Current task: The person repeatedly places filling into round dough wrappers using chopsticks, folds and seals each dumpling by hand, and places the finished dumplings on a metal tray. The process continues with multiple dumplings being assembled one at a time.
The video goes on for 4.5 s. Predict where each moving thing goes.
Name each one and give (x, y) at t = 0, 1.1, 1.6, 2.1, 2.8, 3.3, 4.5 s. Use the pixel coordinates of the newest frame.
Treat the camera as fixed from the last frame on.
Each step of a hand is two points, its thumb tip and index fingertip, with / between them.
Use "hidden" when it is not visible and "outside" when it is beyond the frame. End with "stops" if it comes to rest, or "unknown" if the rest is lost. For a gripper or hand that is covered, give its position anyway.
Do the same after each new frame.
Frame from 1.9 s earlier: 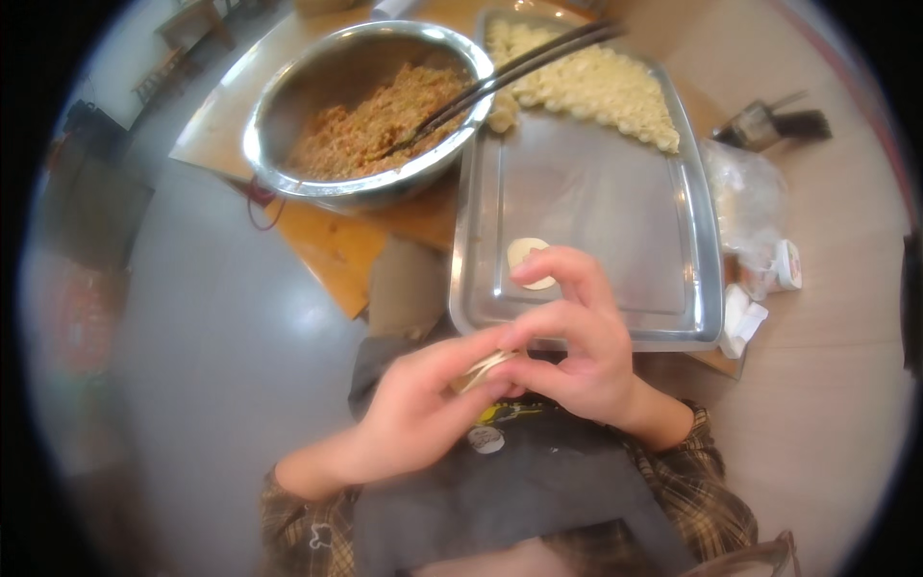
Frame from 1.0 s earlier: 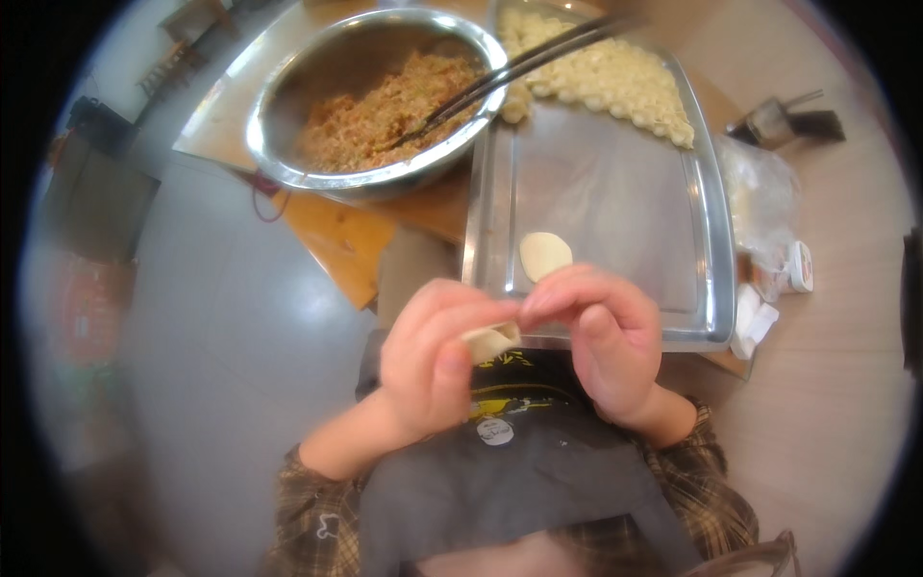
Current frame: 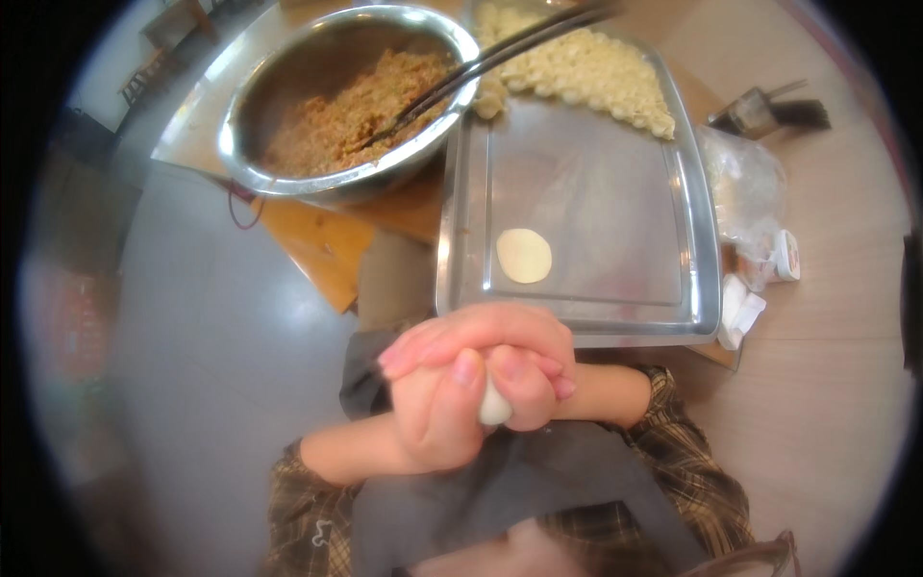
pale folded dumpling: (493, 398) (427, 328) (461, 304) (464, 311) (541, 103) (521, 95) hidden
left hand: (487, 362)/(525, 354) (381, 312)/(469, 298) (506, 371)/(347, 209) (434, 319)/(431, 305) (368, 282)/(399, 226) (350, 268)/(383, 219) (357, 328)/(386, 254)
right hand: (471, 351)/(425, 312) (506, 306)/(460, 253) (483, 301)/(473, 271) (488, 322)/(489, 291) (539, 94)/(535, 96) (524, 87)/(523, 84) (544, 285)/(541, 273)

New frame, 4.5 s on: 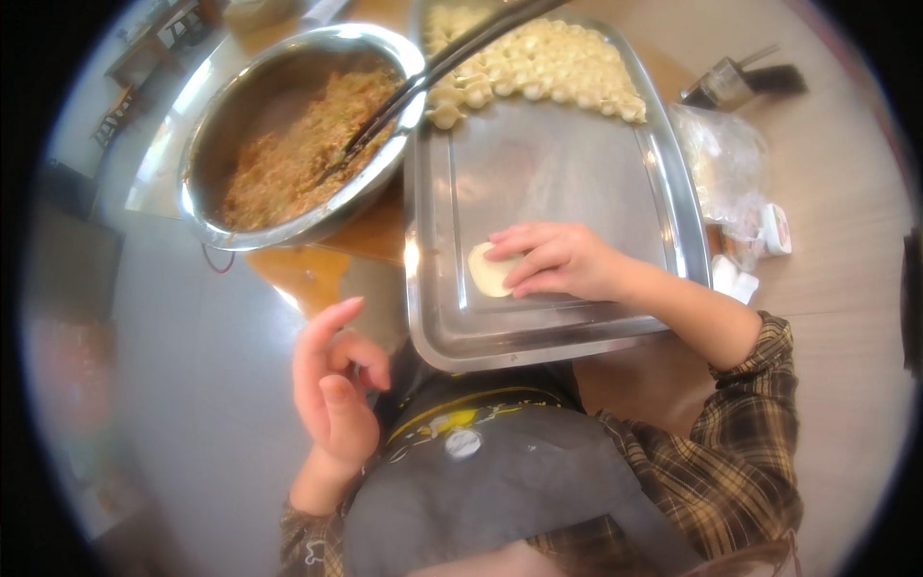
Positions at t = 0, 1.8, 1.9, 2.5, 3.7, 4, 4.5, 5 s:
pair of dark chopsticks: (421, 78) (421, 78) (421, 78) (421, 78) (421, 78) (421, 78) (432, 76) (456, 99)
round dough dumpling wrapper: hidden hidden hidden hidden (454, 334) (397, 294) (353, 293) (356, 296)
round dough dumpling wrapper: (493, 268) (477, 277) (477, 280) (484, 367) (468, 335) (478, 293) (476, 280) (476, 280)
left hand: (326, 384)/(349, 296) (416, 251)/(510, 240) (415, 259)/(507, 249) (474, 352)/(505, 298) (453, 354)/(476, 286) (360, 283)/(409, 250) (321, 281)/(369, 254) (317, 264)/(376, 252)
right hand: (521, 296)/(517, 284) (506, 294)/(500, 255) (509, 324)/(500, 292) (511, 350)/(499, 361) (461, 365)/(455, 345) (502, 293)/(494, 295) outside/(424, 40) outside/(540, 24)

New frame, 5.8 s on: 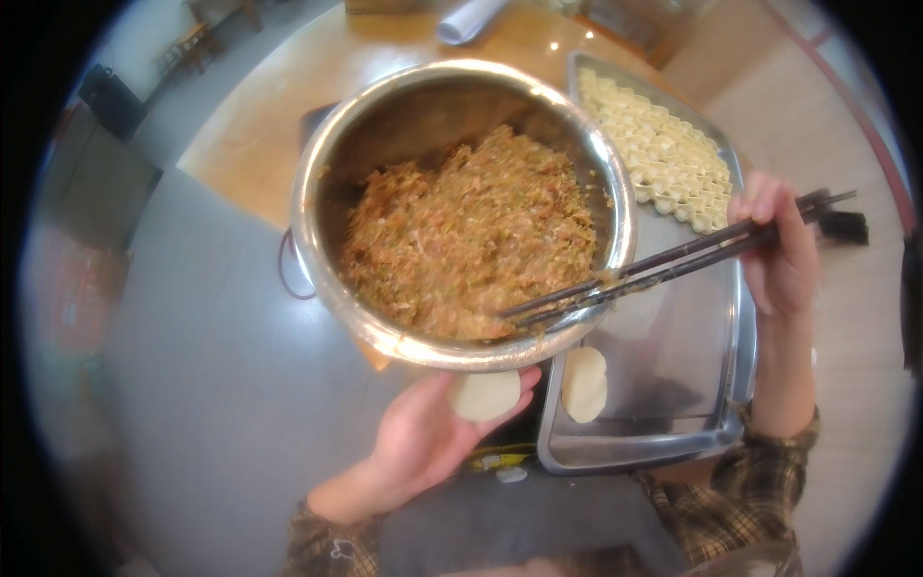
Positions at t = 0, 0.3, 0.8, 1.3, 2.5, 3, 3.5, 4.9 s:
pair of dark chopsticks: (671, 264) (673, 291) (690, 430) (685, 376) (646, 262) (686, 369) (690, 330) (689, 277)
round dough dumpling wrapper: (485, 394) (491, 392) (514, 417) (519, 420) (480, 391) (504, 426) (510, 442) (575, 507)
left hand: (457, 360)/(503, 340) (456, 358)/(509, 335) (481, 382)/(542, 362) (489, 386)/(548, 369) (440, 365)/(493, 336) (470, 395)/(531, 371) (480, 414)/(538, 393) (588, 522)/(605, 466)
right hand: (791, 186)/(765, 218) (805, 228)/(780, 253) (818, 486)/(803, 459) (839, 328)/(805, 342) (798, 194)/(771, 222) (853, 296)/(817, 324) (839, 258)/(813, 286) (591, 503)/(615, 497)

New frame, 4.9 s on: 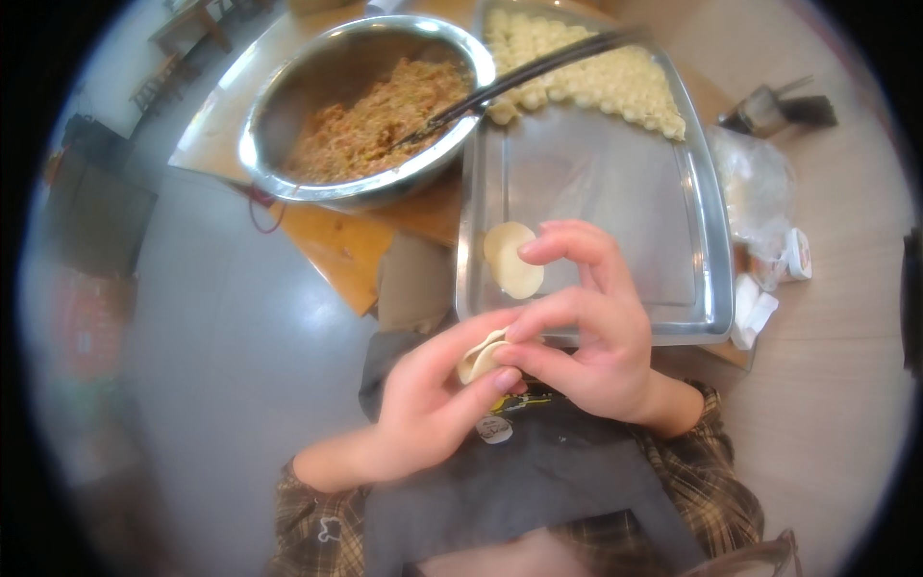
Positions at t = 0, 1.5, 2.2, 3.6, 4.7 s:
round dough dumpling wrapper: (486, 356) (513, 370) (515, 390) (466, 288) (535, 118)
left hand: (510, 381)/(517, 309) (504, 340)/(566, 335) (517, 349)/(557, 356) (491, 329)/(425, 241) (412, 300)/(377, 226)
right hand: (508, 354)/(523, 333) (481, 364)/(436, 330) (498, 373)/(451, 306) (499, 280)/(483, 260) (536, 105)/(536, 107)

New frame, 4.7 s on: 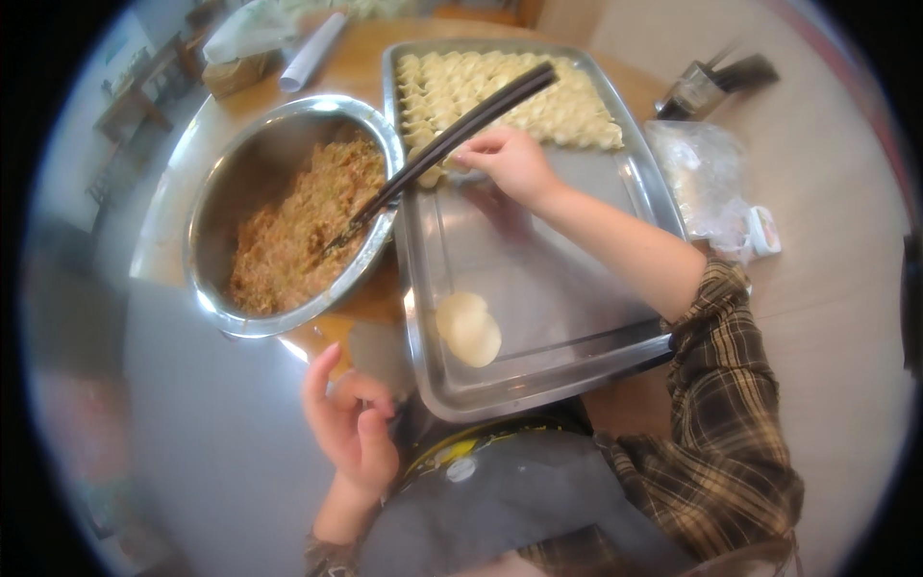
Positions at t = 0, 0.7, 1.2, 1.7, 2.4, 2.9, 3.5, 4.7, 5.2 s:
pair of dark chopsticks: (438, 147) (438, 147) (438, 147) (438, 147) (412, 69) (395, 85) (508, 260) (529, 287) (455, 130)
round dough dumpling wrapper: (473, 336) (463, 337) (470, 343) (396, 378) (316, 353) (309, 355) (295, 387) (330, 409) (347, 411)
left hand: (373, 412)/(326, 343) (381, 394)/(402, 395) (423, 389)/(409, 374) (439, 370)/(439, 330) (320, 336)/(353, 309) (316, 338)/(349, 311) (318, 353)/(369, 320) (355, 360)/(410, 343) (358, 359)/(423, 344)
right hand: (461, 156)/(461, 156) (491, 329)/(472, 306) (487, 333)/(477, 319) (450, 296)/(437, 250) outside/(449, 28) (414, 29)/(416, 57) (606, 104)/(600, 153) (650, 120)/(640, 179) (578, 33)/(550, 60)

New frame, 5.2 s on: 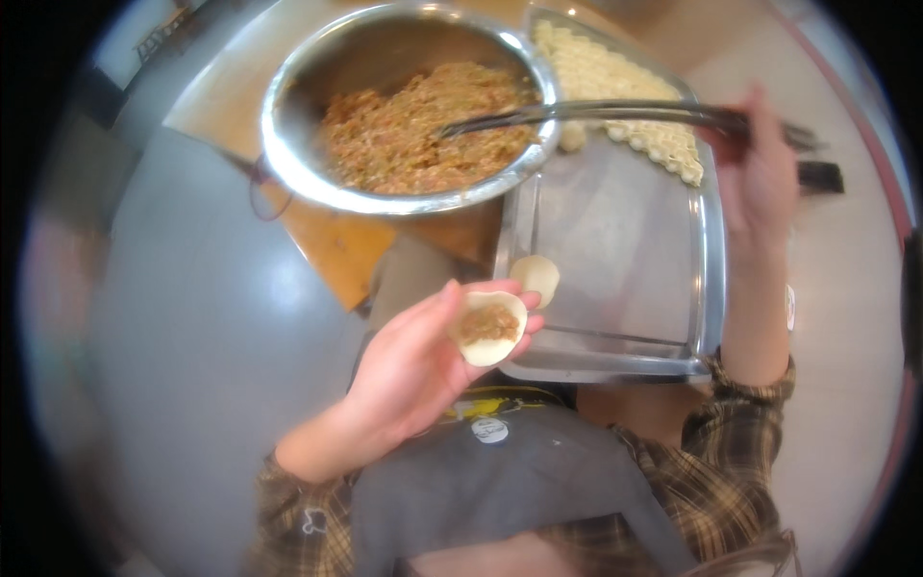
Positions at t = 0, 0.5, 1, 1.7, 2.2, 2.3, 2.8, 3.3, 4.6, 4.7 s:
pair of dark chopsticks: (627, 111) (596, 121) stops
round dough dumpling wrapper: (489, 327) (515, 337) (527, 383) (530, 402) (538, 364) (547, 374) (556, 405) (562, 421) (510, 368) (499, 355)
left hand: (451, 279)/(515, 287) (445, 293)/(537, 291) (547, 410)/(562, 336) (571, 430)/(601, 318) (502, 351)/(549, 343) (510, 354)/(555, 354) (545, 375)/(577, 380) (552, 390)/(593, 392) (473, 360)/(530, 312) (529, 393)/(469, 234)
right hand: (749, 95)/(718, 101) (563, 374)/(553, 368) (546, 385)/(565, 366) (550, 395)/(555, 377) (540, 409)/(574, 302) (519, 404)/(557, 297) (549, 392)/(498, 362) (564, 387)/(514, 370) (523, 373)/(521, 329) (524, 366)/(520, 328)

